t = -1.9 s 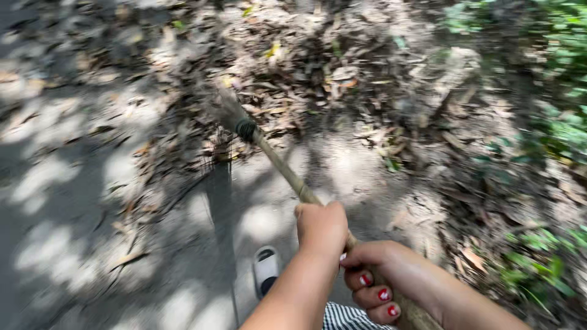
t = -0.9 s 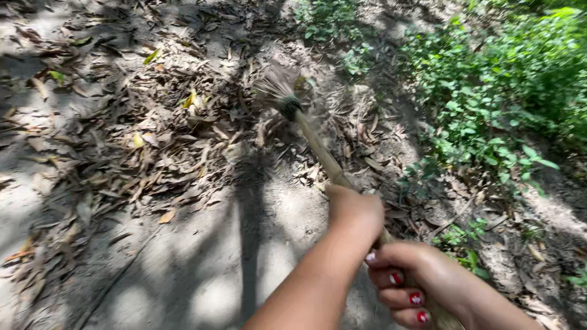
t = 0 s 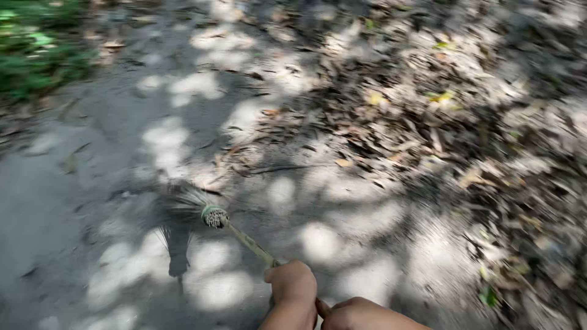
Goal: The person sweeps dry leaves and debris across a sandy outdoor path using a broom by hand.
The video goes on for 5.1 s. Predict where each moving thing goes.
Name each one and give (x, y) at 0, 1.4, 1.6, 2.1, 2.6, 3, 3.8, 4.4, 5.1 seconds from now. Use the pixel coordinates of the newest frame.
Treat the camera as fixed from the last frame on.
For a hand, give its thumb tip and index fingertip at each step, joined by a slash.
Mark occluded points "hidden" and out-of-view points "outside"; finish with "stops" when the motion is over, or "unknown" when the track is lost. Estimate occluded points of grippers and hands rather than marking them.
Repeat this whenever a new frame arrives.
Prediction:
stick broom with wooden handle: (257, 250) (268, 228) (343, 200) (350, 148) (289, 215) (357, 165) (328, 167) (448, 139) outside
left hand: (295, 263)/(286, 272) (300, 249)/(291, 255) (364, 229)/(360, 237) (372, 189)/(352, 183) (317, 243)/(301, 243) (370, 200)/(357, 197) (350, 188)/(345, 192) (477, 177)/(442, 168) outside

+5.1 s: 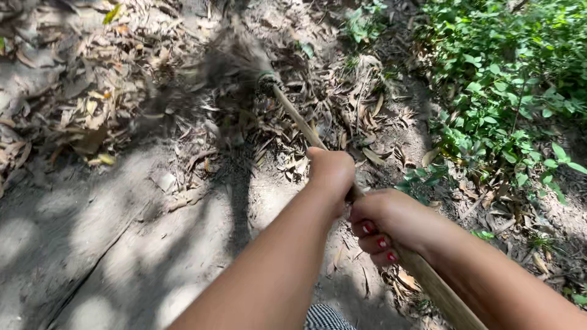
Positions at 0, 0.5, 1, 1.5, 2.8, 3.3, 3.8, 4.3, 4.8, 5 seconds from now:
stick broom with wooden handle: (307, 132) (219, 287) (288, 286) outside (129, 128) outside outside outside outside outside
left hand: (339, 161)/(311, 153) (278, 321)/(252, 312) (338, 327)/(311, 306) outside (186, 180)/(166, 163) outside outside outside outside outside
right hand: (352, 216)/(371, 219) outside outside outside (139, 210)/(145, 219) outside outside outside outside outside

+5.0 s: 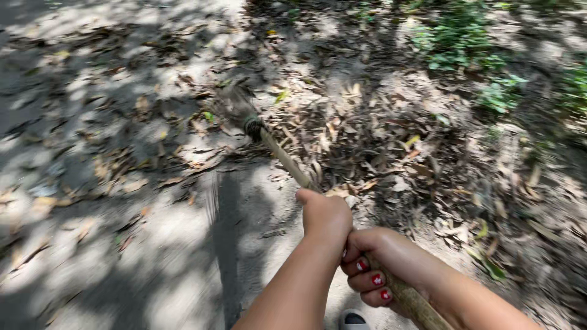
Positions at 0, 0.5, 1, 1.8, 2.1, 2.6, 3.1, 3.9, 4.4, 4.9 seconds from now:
stick broom with wooden handle: (297, 174) (261, 257) (352, 221) (269, 209) (112, 310) outside outside (348, 148) (106, 300) outside
left hand: (330, 199)/(301, 192) (296, 272)/(275, 274) (380, 248)/(349, 241) (314, 227)/(291, 227) (172, 308)/(156, 314) outside (186, 320)/outside (392, 158)/(387, 168) (163, 281)/(171, 282) outside
right hand: (348, 253)/(365, 256) (324, 312)/(327, 316) (401, 287)/(406, 289) (320, 275)/(332, 277) outside outside outside (393, 188)/(408, 191) (201, 324)/(203, 315) outside

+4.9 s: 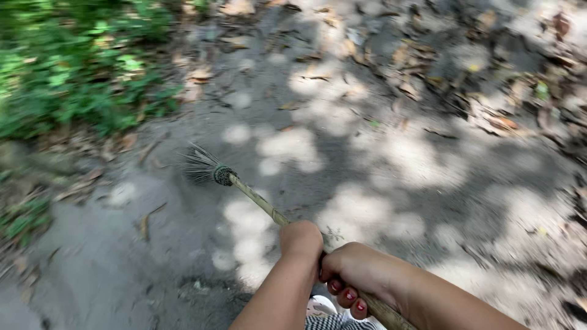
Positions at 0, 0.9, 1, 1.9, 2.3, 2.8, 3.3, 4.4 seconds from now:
stick broom with wooden handle: (271, 211) (383, 104) (334, 81) (203, 157) (206, 22) (193, 21) (91, 95) (111, 38)
left hand: (306, 223)/(307, 227) (418, 137)/(403, 141) (376, 113)/(370, 117) (247, 147)/(255, 152) (244, 35)/(253, 42) (228, 37)/(238, 51) (135, 85)/(147, 100) (154, 42)/(168, 56)
right hand: (323, 271)/(337, 275) (425, 175)/(430, 181) (393, 156)/(401, 160) (284, 153)/(286, 152) (254, 48)/(258, 49) (240, 51)/(238, 53) (177, 93)/(178, 97) (168, 47)/(170, 51)

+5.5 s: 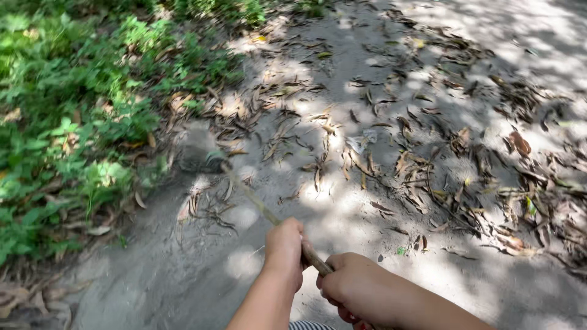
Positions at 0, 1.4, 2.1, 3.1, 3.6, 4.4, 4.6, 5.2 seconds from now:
stick broom with wooden handle: (266, 213) outside (108, 300) outside (173, 279) outside (350, 290) (412, 277)
left hand: (301, 225)/(301, 230) outside outside outside (200, 328)/outside outside outside outside
right hand: (329, 292)/(332, 293) outside outside outside outside outside outside outside

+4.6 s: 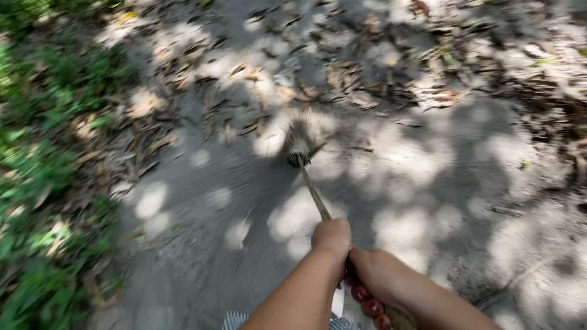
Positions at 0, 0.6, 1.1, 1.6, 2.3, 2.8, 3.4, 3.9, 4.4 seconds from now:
stick broom with wooden handle: (318, 202) (354, 161) (188, 192) (105, 152) (251, 148) (110, 163) (207, 116) (83, 174) (207, 90)
left hand: (340, 229)/(347, 236) (382, 196)/(383, 199) (223, 218)/(224, 221) (157, 171)/(170, 185) (271, 178)/(268, 180) (159, 177)/(168, 180) (234, 138)/(233, 142) (140, 187)/(142, 189) (247, 120)/(250, 124)
right hand: (351, 253)/(355, 284) (382, 217)/(387, 253) (236, 242)/(234, 245) (146, 213)/(145, 218) (267, 210)/(270, 214) (173, 208)/(182, 210) (224, 173)/(229, 177) (152, 206)/(160, 210) (261, 157)/(264, 164)

